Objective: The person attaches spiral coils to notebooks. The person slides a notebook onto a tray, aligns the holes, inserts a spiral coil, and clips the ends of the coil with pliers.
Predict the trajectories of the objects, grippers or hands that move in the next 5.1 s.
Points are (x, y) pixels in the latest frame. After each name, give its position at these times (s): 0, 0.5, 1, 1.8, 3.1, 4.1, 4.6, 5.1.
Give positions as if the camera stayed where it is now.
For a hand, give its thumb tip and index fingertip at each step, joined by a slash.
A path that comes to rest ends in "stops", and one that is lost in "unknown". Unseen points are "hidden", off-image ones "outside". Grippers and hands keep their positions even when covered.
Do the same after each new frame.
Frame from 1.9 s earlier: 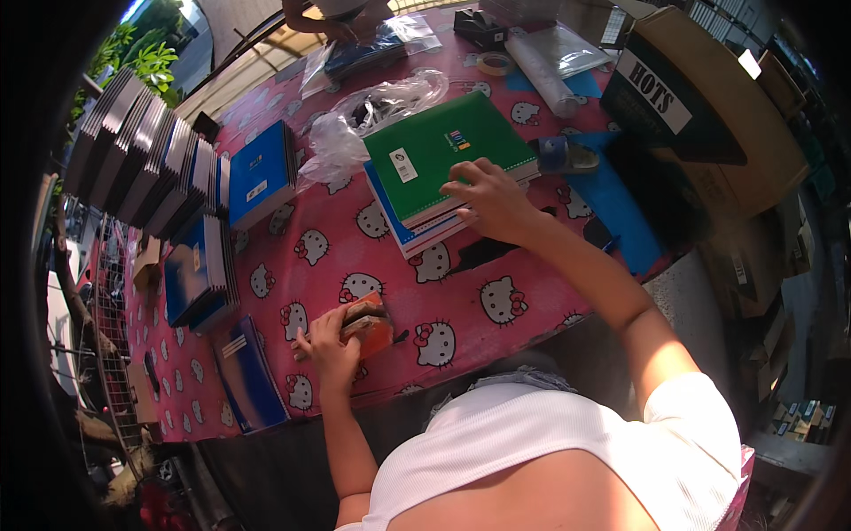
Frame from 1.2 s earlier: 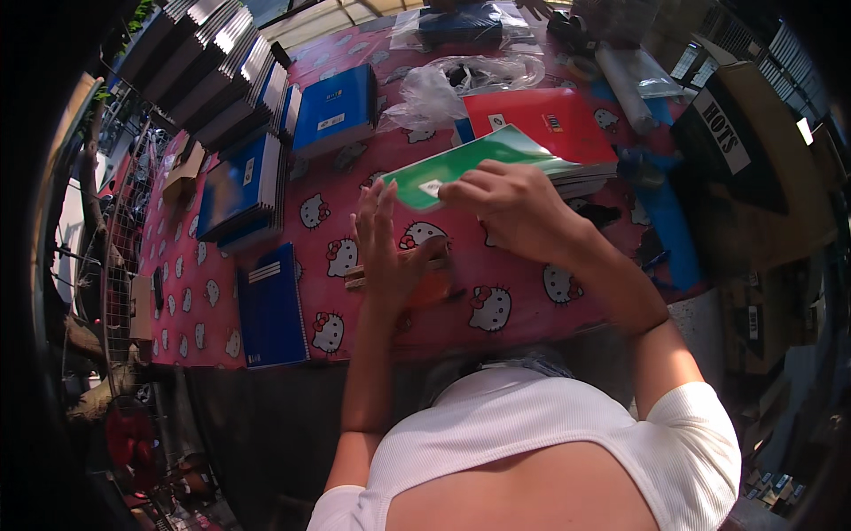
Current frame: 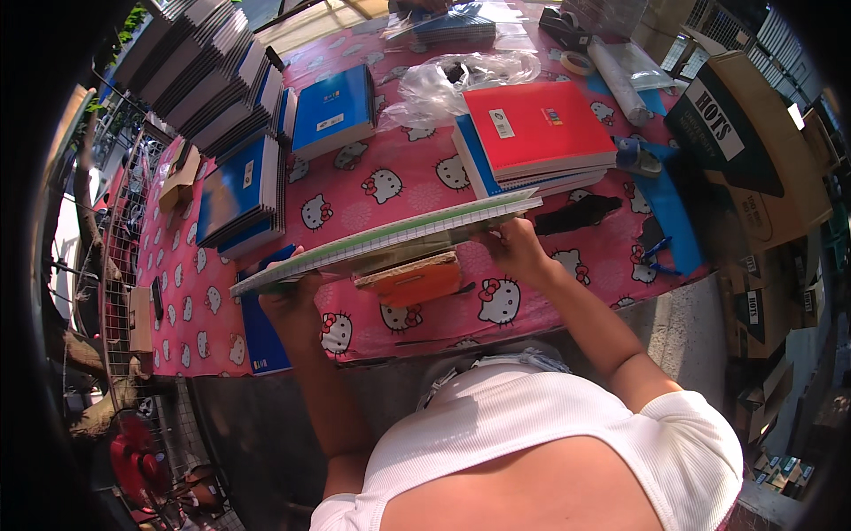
green notebook: (388, 246) (386, 257) (401, 248) (376, 256) (396, 266) (392, 267) (396, 264) (391, 254)
blue and white slipper: (637, 157) (637, 157) (637, 157) (637, 157) (637, 157) (637, 157) (664, 108) (525, 187)
black spiral coil: hidden hidden hidden (505, 283) (496, 272) (509, 248) (524, 251) (513, 230)
left hand: (313, 270)/(294, 255) (466, 265)/(445, 212) (453, 234)/(452, 222) (472, 232)/(460, 216) (478, 282)/(476, 263) (463, 269)/(457, 252) (462, 268)/(435, 247) (467, 244)/(443, 231)
right hand: (475, 235)/(469, 219) (491, 278)/(486, 249) (681, 191)/(689, 186) (506, 271)/(484, 229) (510, 277)/(498, 270) (522, 205)/(523, 173) (644, 127)/(641, 111) (509, 217)/(484, 184)

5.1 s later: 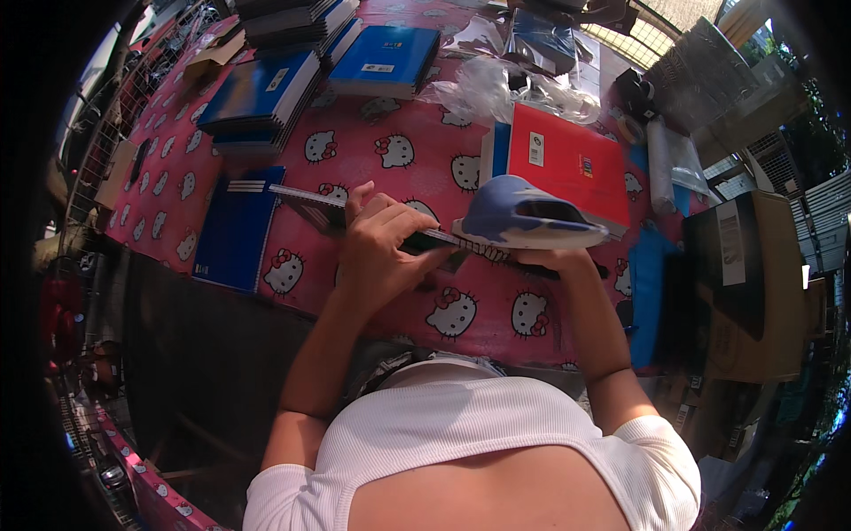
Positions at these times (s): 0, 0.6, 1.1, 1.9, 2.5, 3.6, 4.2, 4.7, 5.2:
green notebook: (372, 223) (363, 238) (355, 256) (334, 281) (301, 284) (272, 262) (346, 217) (389, 206) (350, 239)
blue and white slipper: (529, 219) (512, 192) (524, 189) (421, 183) (405, 163) (516, 96) (554, 143) stops
blue-handled pliers: hidden hidden hidden hidden hidden hidden hidden (440, 264) (457, 294)
black spiral coil: (499, 254) (472, 242) (463, 241) (444, 220) (432, 209) (394, 210) (405, 197) (455, 190) (474, 205)
left hand: (449, 247)/(432, 225) (439, 247)/(417, 222) (410, 240)/(392, 213) (374, 224)/(349, 196) (351, 207)/(332, 180) (300, 199)/(298, 183) (309, 173)/(313, 165) (412, 205)/(394, 195) (423, 222)/(419, 218)
right hand: (500, 239)/(492, 197) (498, 225)/(496, 183) (489, 224)/(475, 179) (451, 209)/(436, 177) (414, 194)/(397, 162) (527, 126)/(539, 106) (596, 340)/(620, 316) (431, 287)/(451, 241) (468, 269)/(435, 273)

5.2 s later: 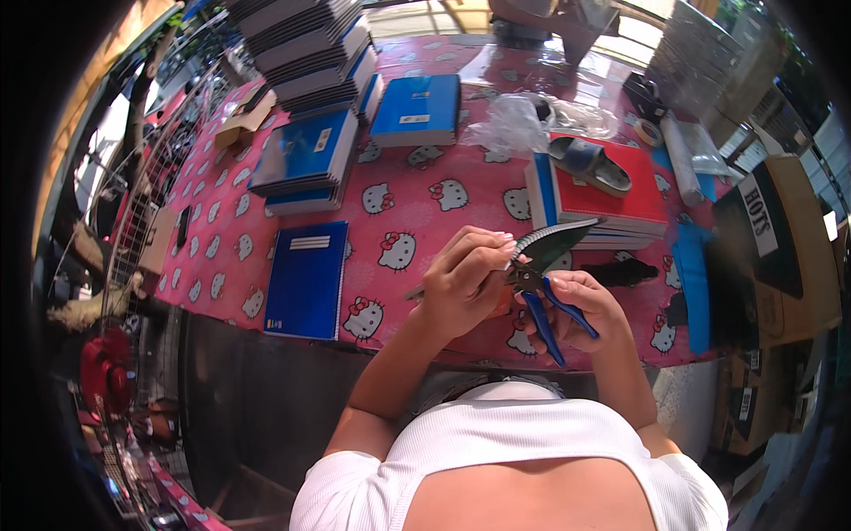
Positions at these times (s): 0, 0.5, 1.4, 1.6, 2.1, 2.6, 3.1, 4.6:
green notebook: (532, 252) (287, 271) (306, 281) stops
red notebook: (606, 183) (606, 183) (606, 183) (616, 181) (618, 180) (606, 194) (505, 214) (521, 283)
blue and white slipper: (589, 165) (589, 165) (589, 165) (589, 165) (589, 165) (564, 182) (628, 176) (628, 176)
blue-handled pliers: (548, 305) (596, 318) stops
black spiral coil: (548, 231) (312, 265) (343, 284) stops
left hand: (509, 251)/(509, 247) (248, 313)/(251, 320) (482, 216)/(472, 194) (517, 221)/(513, 201) (531, 231)/(530, 212) (559, 218)/(560, 212) (404, 222)/(390, 221) (509, 291)/(506, 265)
right hand: (555, 283)/(526, 292) (593, 289)/(600, 265) (569, 214)/(559, 201) (569, 216)/(559, 199) (570, 209)/(562, 193) (587, 216)/(587, 197) (572, 247)/(587, 194) (686, 250)/(704, 244)

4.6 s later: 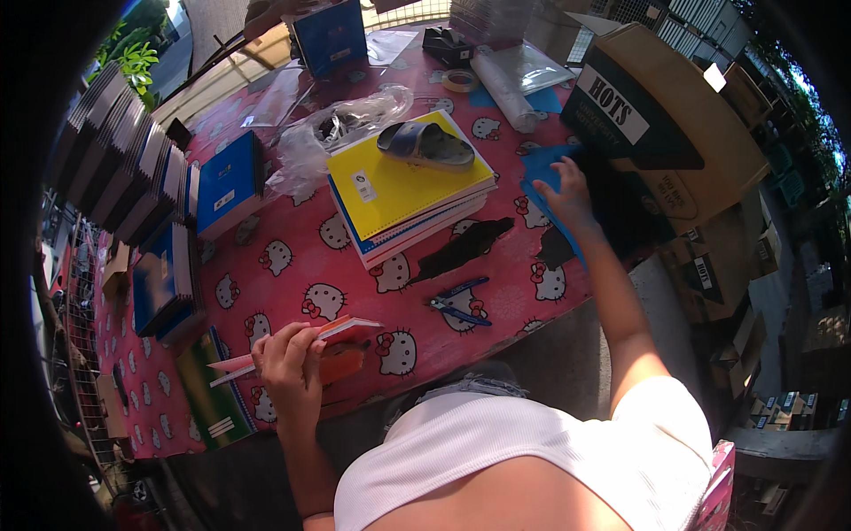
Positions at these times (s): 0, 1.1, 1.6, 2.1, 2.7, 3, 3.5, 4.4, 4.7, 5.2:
red notebook: (303, 350) (300, 340) (299, 339) (285, 346) (276, 357) (277, 354) (277, 357) (271, 356) (273, 360) (279, 367)
black spiral coil: hidden hidden hidden hidden (385, 315) (376, 299) (369, 311) (351, 313) (355, 310) (392, 310)
bundle of black spiral coils: (612, 199) (571, 214) (565, 227) (558, 231) (538, 240) stops
left hand: (323, 347)/(309, 324) (305, 328)/(304, 324) (305, 320)/(302, 311) (311, 322)/(307, 315) (331, 330)/(321, 317) (341, 326)/(328, 312) (342, 328)/(330, 317) (340, 327)/(329, 314) (341, 330)/(330, 317) (338, 342)/(318, 332)
right hand: (535, 182)/(556, 164) (567, 210)/(579, 190) (527, 230)/(555, 200) (534, 207)/(539, 200) (389, 332)/(368, 297) (383, 303)/(364, 286) (374, 319)/(365, 312) (350, 321)/(349, 305) (357, 321)/(353, 308) (393, 162)/(412, 150)

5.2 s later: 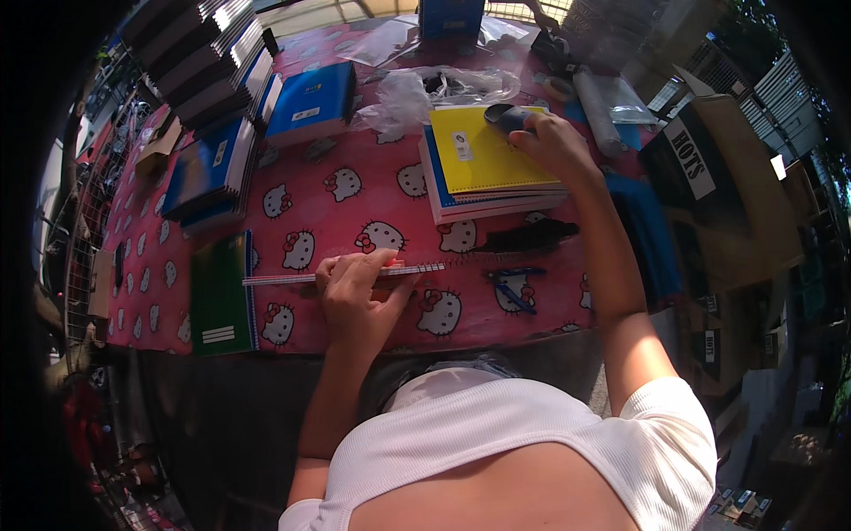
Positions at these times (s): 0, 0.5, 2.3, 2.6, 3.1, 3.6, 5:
red notebook: (346, 276) (349, 274) (374, 270) (379, 266) (377, 258) (376, 256) (405, 238)
blue and white slipper: (521, 123) (517, 168) (361, 221) (348, 220) (302, 220) (339, 219) (363, 214)
blue-handled pliers: (512, 287) (512, 287) (512, 287) (512, 287) (512, 287) (512, 287) (371, 285)
black spiral coil: (479, 260) (471, 260) (419, 252) (426, 246) (384, 250) (362, 248) (391, 214)
left hand: (408, 275)/(396, 257) (415, 275)/(391, 266) (336, 275)/(308, 265) (319, 269)/(287, 258) (288, 270)/(258, 253) (274, 270)/(262, 251) (330, 249)/(318, 242)
right hand: (510, 133)/(525, 131) (498, 212)/(490, 176) (391, 239)/(353, 208) (386, 224)/(354, 197) (340, 227)/(312, 205) (373, 226)/(356, 201) (357, 299)/(364, 275)

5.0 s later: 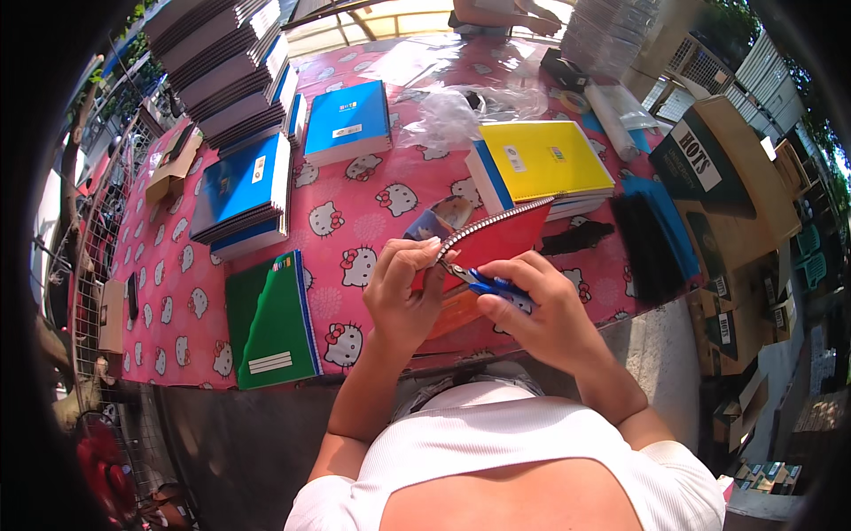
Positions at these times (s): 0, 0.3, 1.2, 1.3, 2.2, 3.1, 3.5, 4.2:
red notebook: (485, 246) (476, 254) (278, 327) (277, 327) (275, 324) (274, 322) (277, 323) (280, 317)
blue-handled pliers: (488, 285) (499, 302) (542, 311) (542, 311) (542, 311) (542, 311) hidden hidden
black spiral coil: (489, 220) (478, 231) (314, 314) (313, 315) (311, 314) (309, 313) (317, 310) (322, 308)
left hand: (437, 256)/(433, 248) (407, 256)/(397, 246) (282, 276)/(277, 261) (282, 274)/(277, 259) (301, 251)/(298, 248) (265, 405)/(275, 400) (264, 392)/(278, 378) (265, 383)/(228, 365)
right hand: (487, 298)/(484, 276) (505, 311)/(504, 290) (548, 275)/(551, 261) (548, 268)/(551, 255) (538, 255)/(540, 242) (356, 251)/(329, 233) (306, 252)/(288, 247) (312, 253)/(278, 246)

